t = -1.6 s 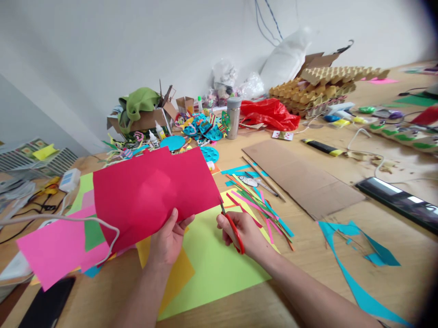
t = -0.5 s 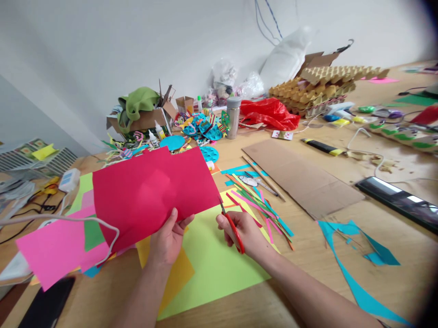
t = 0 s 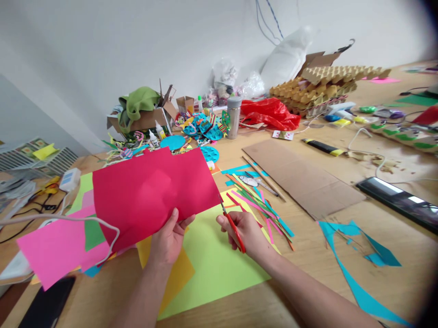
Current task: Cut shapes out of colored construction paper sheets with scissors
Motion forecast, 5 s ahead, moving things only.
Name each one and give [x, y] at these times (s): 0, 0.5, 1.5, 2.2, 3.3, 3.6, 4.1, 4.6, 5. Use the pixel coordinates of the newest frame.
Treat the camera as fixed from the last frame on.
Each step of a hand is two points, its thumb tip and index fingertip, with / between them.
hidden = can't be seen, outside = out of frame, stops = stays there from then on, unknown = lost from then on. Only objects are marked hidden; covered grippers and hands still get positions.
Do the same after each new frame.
right hand: [213, 219]/[225, 232] [214, 218]/[224, 231] [216, 215]/[222, 231] [217, 211]/[223, 230] [215, 213]/[222, 231] [218, 210]/[223, 230] stops

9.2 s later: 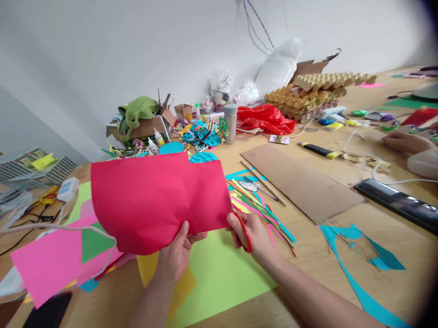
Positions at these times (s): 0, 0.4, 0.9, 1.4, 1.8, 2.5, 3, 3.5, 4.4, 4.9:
red construction paper sheet: [162, 200] [162, 201] [166, 201] [167, 202] [171, 203] [172, 203] [172, 204] [172, 203] [175, 203] [176, 203]
red-handled scissors: [238, 221] [239, 221] [241, 220] [241, 220] [243, 219] [244, 219] stops
left hand: [191, 221]/[182, 203] [192, 221]/[183, 204] [195, 222]/[188, 205] [195, 223]/[189, 206] [197, 224]/[191, 207] [197, 224]/[192, 209] stops
right hand: [223, 214]/[231, 233] [224, 215]/[231, 232] [227, 209]/[233, 233] [227, 210]/[234, 235] [229, 208]/[233, 230] [230, 208]/[232, 228] [230, 209]/[235, 228] [232, 207]/[235, 229] [233, 206]/[230, 224] [232, 207]/[227, 221]

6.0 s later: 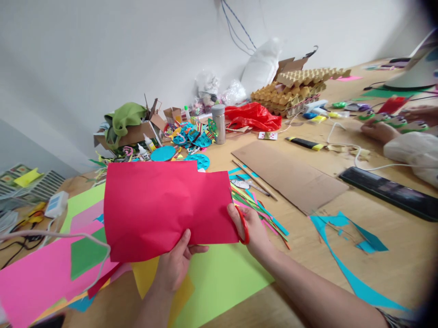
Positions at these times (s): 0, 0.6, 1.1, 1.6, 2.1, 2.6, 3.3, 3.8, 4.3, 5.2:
right hand: [228, 203]/[226, 224] [229, 201]/[223, 220] [227, 203]/[220, 218] [226, 203]/[226, 221] [226, 202]/[229, 221] [226, 203]/[222, 217] [228, 203]/[223, 217] [228, 202]/[224, 217] stops

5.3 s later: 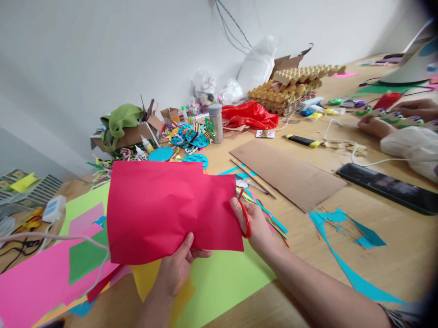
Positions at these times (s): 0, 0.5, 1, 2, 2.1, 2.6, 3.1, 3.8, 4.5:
red construction paper sheet: [173, 211] [175, 211] [176, 211] [177, 213] [177, 213] [178, 214] [178, 214] [161, 212] [167, 213]
red-handled scissors: [244, 211] [246, 208] [246, 208] [247, 205] [248, 204] [248, 204] [249, 206] [242, 209] [276, 195]
left hand: [196, 233]/[193, 217] [196, 233]/[193, 217] [197, 234]/[193, 217] [197, 235]/[197, 222] [198, 235]/[197, 222] [200, 235]/[196, 220] [200, 236]/[196, 220] [188, 227]/[184, 215] [190, 228]/[184, 220]

